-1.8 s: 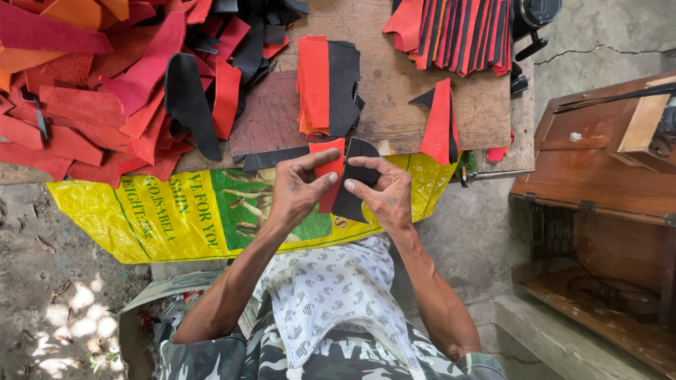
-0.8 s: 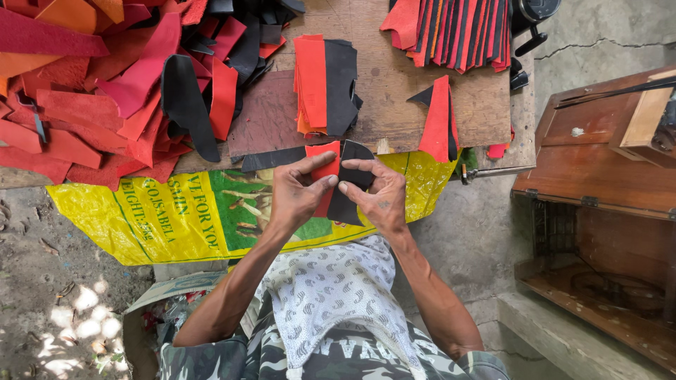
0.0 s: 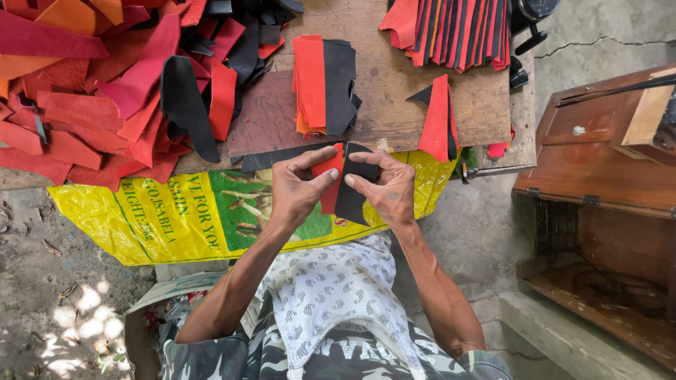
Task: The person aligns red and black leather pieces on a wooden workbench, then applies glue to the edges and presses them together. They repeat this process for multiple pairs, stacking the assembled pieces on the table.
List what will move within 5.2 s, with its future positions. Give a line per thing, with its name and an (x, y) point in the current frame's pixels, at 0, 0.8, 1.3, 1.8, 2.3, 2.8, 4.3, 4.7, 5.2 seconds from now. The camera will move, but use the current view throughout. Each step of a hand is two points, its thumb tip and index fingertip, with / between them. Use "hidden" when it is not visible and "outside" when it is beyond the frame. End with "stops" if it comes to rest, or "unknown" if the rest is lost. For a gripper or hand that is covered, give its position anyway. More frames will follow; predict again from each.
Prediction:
red tapered leather piece: (330, 175) (325, 178) (325, 188) (327, 186) (327, 195) (328, 193) (326, 182) (327, 171) (327, 167)
black rounded leather piece: (356, 180) (349, 193) (351, 197) (349, 196) (352, 200) (352, 201) (351, 189) (354, 178) (354, 174)
left hand: (338, 172)/(334, 149) (336, 178)/(337, 150) (331, 174)/(328, 151) (333, 172)/(331, 152) (334, 168)/(331, 160) (336, 171)/(332, 163) (339, 169)/(330, 150) stops

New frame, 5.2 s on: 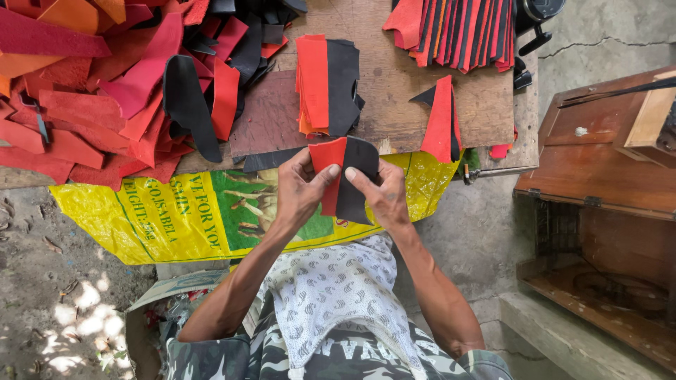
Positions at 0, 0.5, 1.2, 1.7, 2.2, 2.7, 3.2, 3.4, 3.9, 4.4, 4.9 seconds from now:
red tapered leather piece: (330, 169) (334, 172) (336, 172) (338, 168) (335, 170) (332, 155) (329, 137) (330, 130) (320, 67) (323, 74) (323, 74)
black rounded leather piece: (357, 176) (359, 182) (364, 178) (367, 176) (363, 177) (363, 162) (362, 141) (363, 135) (349, 81) (356, 76) (356, 76)
red notched leather piece: (439, 122) (439, 122) (439, 122) (439, 122) (439, 122) (439, 122) (439, 122) (439, 122) (439, 122) (439, 122) (452, 105)
left hand: (338, 168)/(336, 154) (343, 174)/(342, 161) (343, 179)/(342, 161) (342, 176)/(340, 156) (342, 179)/(340, 159) (345, 167)/(340, 142) (345, 145)/(333, 122) (345, 140)/(336, 117) (333, 79)/(299, 24) (433, 157)/(460, 131) (456, 132)/(457, 127)
right hand: (350, 171)/(345, 159) (353, 177)/(344, 167) (355, 178)/(348, 166) (357, 183)/(352, 178) (351, 181)/(350, 180) (351, 177)/(345, 172) (347, 181)/(344, 182) (346, 179)/(348, 198) (416, 170)/(417, 156) (476, 156)/(486, 126) (486, 150)/(495, 122)

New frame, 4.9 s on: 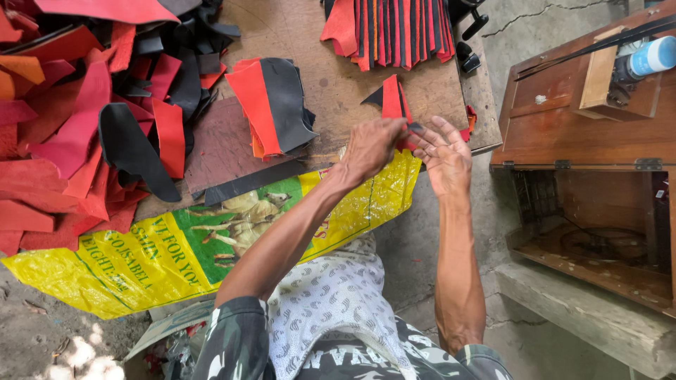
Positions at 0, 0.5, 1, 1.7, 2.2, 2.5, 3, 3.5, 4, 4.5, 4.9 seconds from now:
red notched leather piece: (393, 109) (350, 108) (305, 164) (309, 214) (270, 187) (286, 188) (291, 180) (300, 176) (299, 176) (292, 169) (297, 172)
black pointed leather piece: (375, 98) (380, 106) (326, 189) (337, 193) (344, 195) (336, 174) (336, 168) (336, 166) stops
left hand: (399, 135)/(399, 130) (347, 80)/(346, 99) (309, 167)/(313, 156) (302, 199)/(313, 196) (277, 192)/(241, 162) (293, 205)/(292, 179) (299, 207)/(293, 170) (303, 212)/(295, 164) (306, 218)/(302, 170) (302, 212)/(294, 165) (310, 220)/(299, 163)
right hand: (431, 147)/(435, 119) (418, 145)/(416, 125) (338, 193)/(327, 177) (326, 241)/(313, 236) (336, 200)/(354, 180) (328, 208)/(327, 168) (320, 229)/(329, 159) stops

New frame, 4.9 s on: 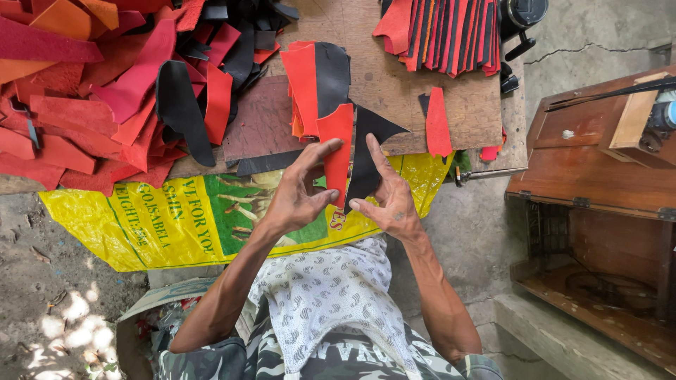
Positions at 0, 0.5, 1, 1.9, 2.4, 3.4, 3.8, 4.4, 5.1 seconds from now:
black pointed leather piece: (368, 152) (367, 151) (363, 143) (364, 147) (363, 147) (363, 146) (367, 167) (365, 170) (365, 164)
right hand: (351, 206)/(370, 137) (351, 206)/(370, 137) (353, 194)/(359, 161) (355, 197)/(359, 155) (351, 199)/(359, 159) (351, 200)/(353, 167) (359, 186)/(361, 158) (356, 193)/(359, 161) (354, 194)/(357, 160)

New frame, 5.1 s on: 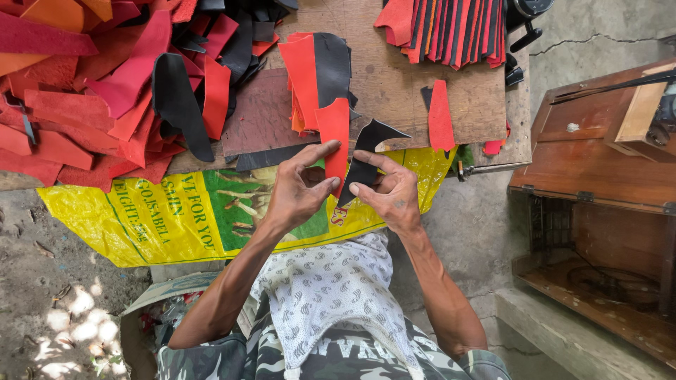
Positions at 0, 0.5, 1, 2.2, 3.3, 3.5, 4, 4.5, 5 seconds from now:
red notched leather piece: (335, 139) (333, 140) (337, 143) (338, 150) (339, 152) (337, 153) (339, 155) (336, 158) (337, 161)
black pointed leather piece: (364, 157) (363, 162) (367, 159) (363, 178) (368, 177) (368, 177) (365, 168) stops
left hand: (338, 181)/(339, 141) (336, 181)/(333, 141) (339, 185)/(336, 145) (340, 187)/(344, 153) stops
right hand: (354, 188)/(357, 154) (352, 188)/(358, 154) (355, 192)/(359, 157) (355, 191)/(359, 161) (357, 185)/(364, 167) (355, 186)/(362, 168) (359, 184)/(364, 156) (358, 184)/(362, 159) (357, 186)/(359, 161)

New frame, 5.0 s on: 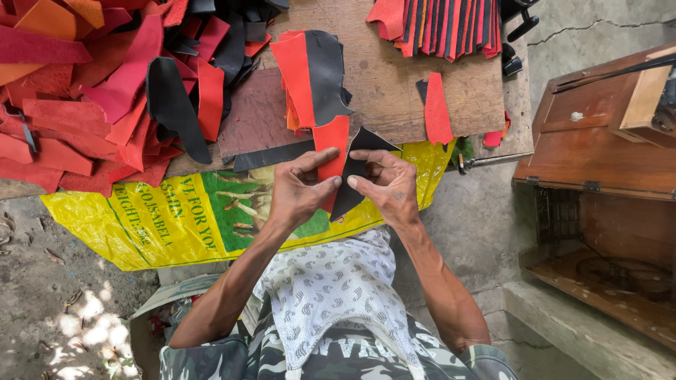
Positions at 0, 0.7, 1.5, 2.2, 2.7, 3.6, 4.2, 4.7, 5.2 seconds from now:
red notched leather piece: (331, 156) (330, 158) (328, 160) (330, 149) (331, 149) (343, 143) (345, 148) (340, 142) (335, 125)
black pointed leather piece: (358, 166) (358, 166) (355, 164) (358, 155) (359, 154) (371, 150) (372, 152) (367, 146) (362, 128)
left hand: (340, 180)/(337, 149) (339, 174)/(333, 146) (337, 173)/(329, 141) (343, 165)/(336, 125) (344, 167)/(339, 126) (355, 159)/(340, 110) (350, 160)/(348, 124) (346, 157)/(343, 122) (340, 141)/(337, 103)
right hand: (351, 181)/(353, 155) (353, 181)/(357, 154) (349, 177)/(352, 148) (372, 160)/(365, 138) (367, 166)/(362, 136) (374, 173)/(375, 133) (375, 171)/(380, 129) (397, 151)/(395, 117) (385, 187)/(381, 151)

